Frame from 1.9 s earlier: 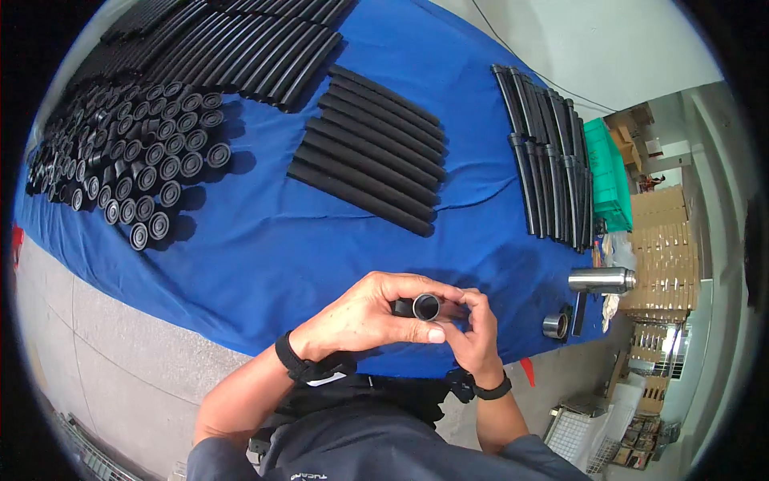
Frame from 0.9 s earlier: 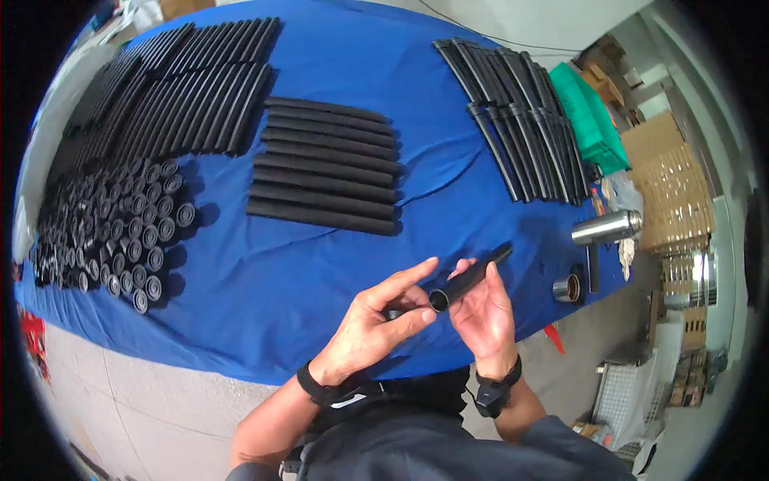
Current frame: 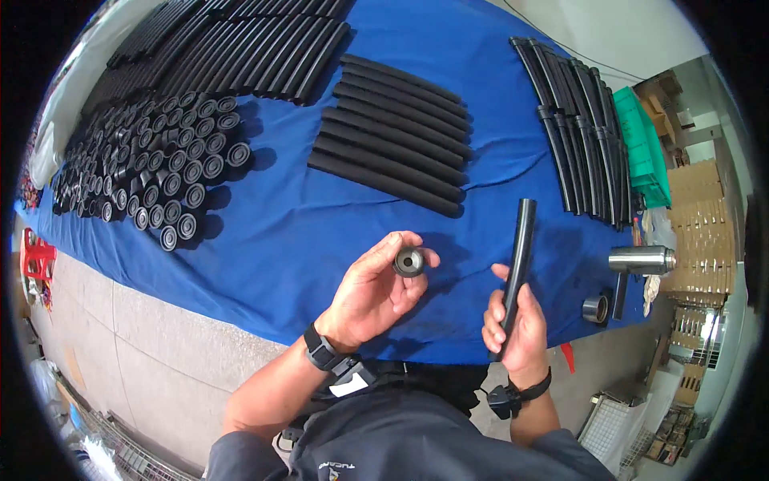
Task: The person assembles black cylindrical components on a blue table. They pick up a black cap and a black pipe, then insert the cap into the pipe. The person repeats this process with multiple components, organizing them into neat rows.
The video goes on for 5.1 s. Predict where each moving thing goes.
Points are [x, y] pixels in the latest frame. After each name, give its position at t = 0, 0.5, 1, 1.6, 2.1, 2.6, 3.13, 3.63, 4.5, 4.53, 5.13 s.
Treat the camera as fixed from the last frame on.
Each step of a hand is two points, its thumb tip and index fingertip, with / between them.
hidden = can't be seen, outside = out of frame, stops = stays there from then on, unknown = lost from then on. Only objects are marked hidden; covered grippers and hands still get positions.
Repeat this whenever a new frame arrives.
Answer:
black plastic pipe: [517, 274] [500, 285] [447, 299] [463, 310] [444, 300] [455, 304] [461, 291] [451, 290] [422, 266] [421, 268] [412, 290]
round black cap: [410, 261] [411, 267] [426, 248] [451, 230] [430, 223] [445, 227] [450, 220] [432, 206] [389, 195] [388, 195] [377, 220]
left hand: [389, 234]/[420, 238] [390, 229]/[429, 241] [427, 206]/[435, 188] [475, 224]/[464, 213] [456, 220]/[448, 204] [472, 226]/[463, 215] [468, 221]/[460, 204] [456, 199]/[448, 180] [393, 159]/[403, 182] [397, 161]/[406, 183] [327, 154]/[388, 178]
right hand: [530, 284]/[498, 268] [509, 306]/[483, 283] [451, 332]/[441, 311] [510, 357]/[498, 347] [614, 280]/[625, 278] [612, 279]/[611, 282] [643, 312]/[647, 311] [446, 341]/[451, 299] [428, 305]/[448, 261] [428, 306]/[449, 263] [438, 315]/[416, 300]

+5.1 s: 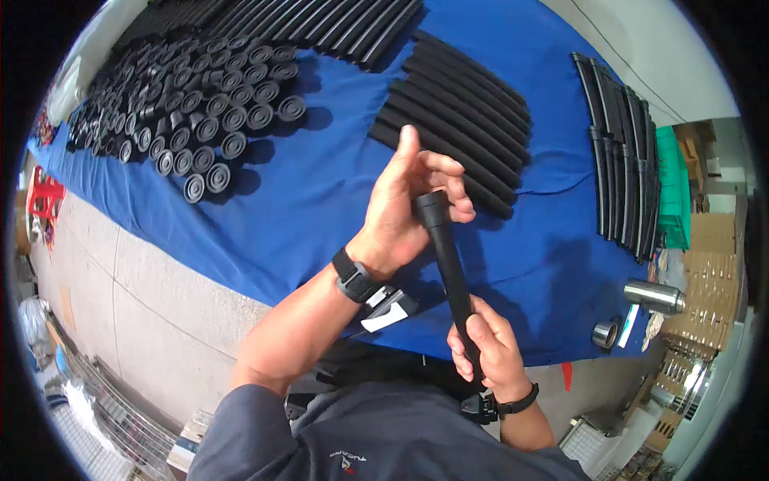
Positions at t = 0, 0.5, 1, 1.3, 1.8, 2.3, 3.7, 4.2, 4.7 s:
black plastic pipe: [455, 286] [440, 269] [423, 266] [411, 294] [403, 318] [408, 315] [410, 310] [441, 287] [439, 288]
round black cap: [431, 207] [408, 184] [391, 202] [369, 228] [360, 257] [356, 260] [347, 257] [401, 226] [398, 227]
left hand: [390, 126]/[453, 165] [384, 127]/[424, 175] [400, 142]/[418, 182] [405, 255]/[388, 243] [393, 272]/[373, 274] [392, 274]/[375, 276] [386, 253]/[372, 266] [248, 344]/[257, 354] [281, 374]/[307, 383]
right hand: [474, 315]/[450, 295] [458, 312]/[455, 279] [450, 304]/[437, 281] [431, 336]/[425, 308] [425, 358]/[420, 324] [433, 354]/[428, 320] [431, 349]/[436, 320] [449, 334]/[449, 310] [449, 332]/[449, 308]

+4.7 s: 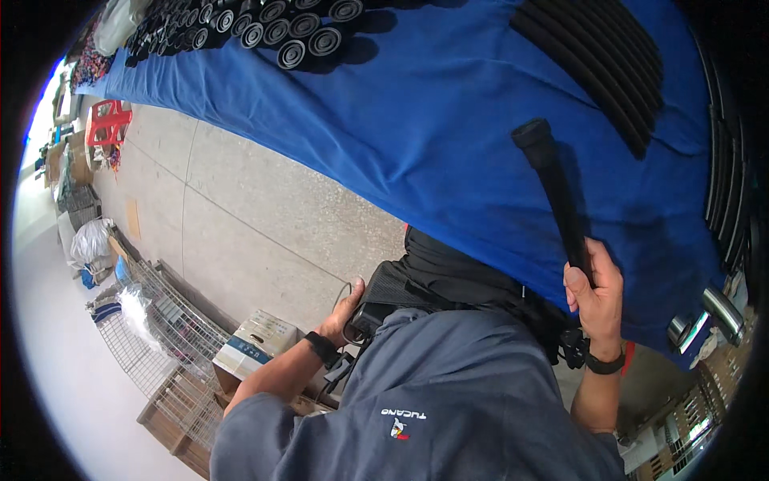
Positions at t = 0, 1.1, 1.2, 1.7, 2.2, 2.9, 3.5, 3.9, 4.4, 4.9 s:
black plastic pipe: [565, 214] [554, 217] [550, 217] [613, 216] [599, 202] [616, 207] [611, 206] [614, 210] [605, 197] [605, 201]
round black cap: [532, 135] [512, 144] [509, 144] [611, 119] [592, 116] [611, 109] [600, 110] [606, 105] [600, 103] [593, 102]
left hand: [359, 280]/[384, 293] [337, 259]/[355, 271] [315, 218]/[334, 239] [629, 84]/[622, 117] [623, 102]/[600, 136] [617, 97]/[629, 115] [630, 141]/[615, 126] [648, 130]/[631, 133] [639, 108]/[617, 134] [632, 114]/[608, 133]
right hand: [568, 267]/[567, 241] [559, 273]/[564, 247] [560, 273]/[563, 246] [607, 268]/[582, 245] [599, 253]/[577, 241] [625, 256]/[583, 245] [620, 254]/[583, 242] [626, 256]/[584, 261] [619, 249]/[578, 254] [603, 260]/[582, 247]

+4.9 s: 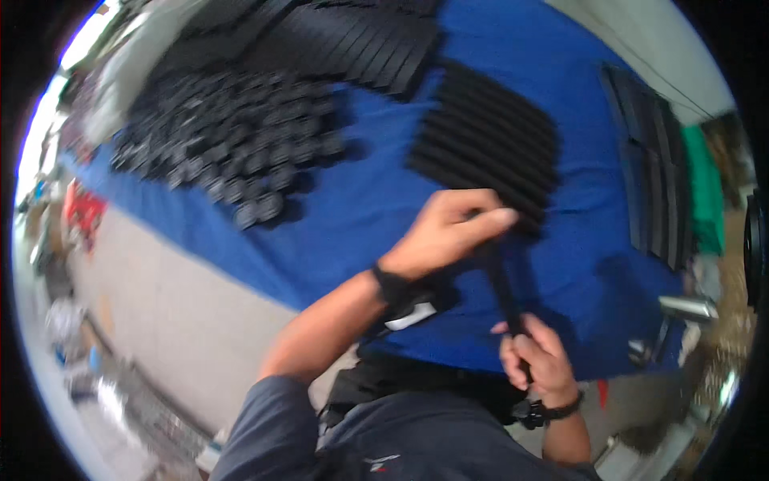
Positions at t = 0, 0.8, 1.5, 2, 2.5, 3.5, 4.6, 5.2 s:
black plastic pipe: [502, 291] [498, 300] [500, 288] [498, 302] [502, 289] [510, 277] [507, 287] [507, 288]
round black cap: [476, 218] [466, 229] [468, 224] [466, 225] [470, 222] [476, 204] stops
left hand: [510, 217]/[495, 237] [491, 218]/[477, 243] [490, 206]/[478, 236] [493, 215]/[479, 239] [494, 206]/[480, 232] [507, 197]/[496, 219] stops
right hand: [515, 335]/[498, 329] [504, 345]/[490, 343] [508, 331]/[508, 311] [506, 354]/[489, 351] [501, 328]/[520, 307] [516, 324]/[531, 301] [512, 341]/[509, 323] [536, 337]/[504, 337]

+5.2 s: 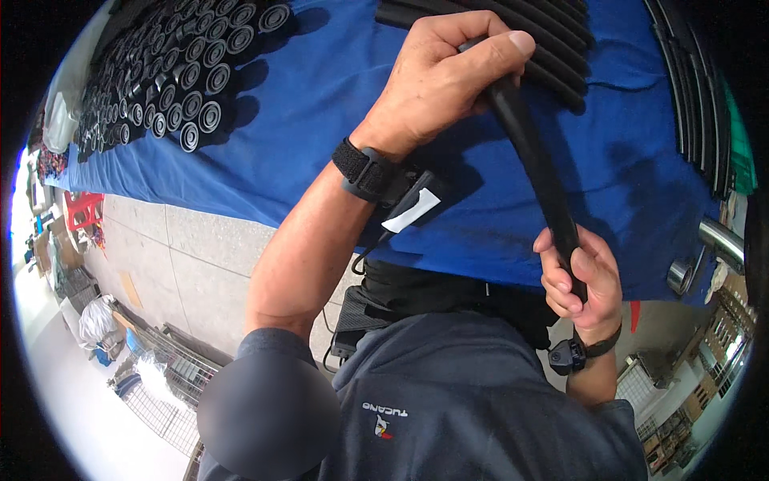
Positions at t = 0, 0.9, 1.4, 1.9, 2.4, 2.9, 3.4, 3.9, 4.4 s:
black plastic pipe: [542, 174] [543, 163] [543, 173] [542, 167] [541, 172] [529, 160] [523, 174] [517, 159] [514, 163]
round black cap: [477, 49] [479, 49] [474, 50] [477, 49] [473, 47] [465, 54] [458, 61] [448, 61] [437, 57]
left hand: [525, 42]/[516, 77] [529, 47]/[518, 71] [527, 47]/[518, 75] [530, 45]/[519, 70] [526, 46]/[517, 73] [508, 40]/[498, 75] [496, 43]/[484, 80] [481, 38]/[468, 70] [475, 42]/[462, 66]
right hand: [585, 250]/[540, 245] [549, 231]/[560, 202] [581, 258]/[550, 242] [544, 235]/[553, 212] [586, 260]/[547, 237] [541, 234]/[554, 203] [539, 252]/[518, 241] [535, 229]/[535, 207] [535, 246]/[554, 225]

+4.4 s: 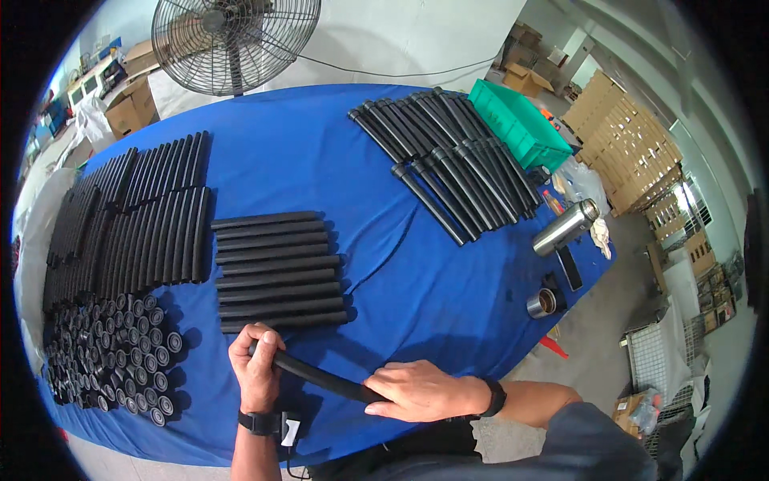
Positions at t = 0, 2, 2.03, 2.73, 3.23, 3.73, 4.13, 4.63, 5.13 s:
black plastic pipe: [324, 380] [489, 179] [488, 178] hidden hidden hidden hidden hidden hidden
round black cap: [258, 350] [469, 145] [467, 145] hidden hidden hidden hidden hidden hidden
black plastic pipe: [286, 321] [286, 321] [286, 321] [286, 321] [273, 338] [331, 369] [326, 367] [339, 356] [357, 354]
round black cap: [173, 343] [173, 343] [173, 343] [173, 343] [172, 336] [220, 446] [211, 471] [196, 377] [242, 379]
left hand: [270, 333]/[273, 346] [276, 331]/[290, 322] [276, 331]/[290, 324] [285, 330]/[291, 356] [185, 343]/[184, 322] [236, 451]/[227, 426] [226, 480]/[219, 457] [214, 356]/[225, 343] [330, 367]/[344, 324]
right hand: [371, 409]/[379, 390] [491, 205]/[502, 196] [490, 205]/[501, 195] [357, 349]/[337, 316] [340, 347]/[328, 326] [394, 367]/[386, 348] [383, 366]/[381, 344] [396, 360]/[399, 352] [400, 373]/[408, 359]

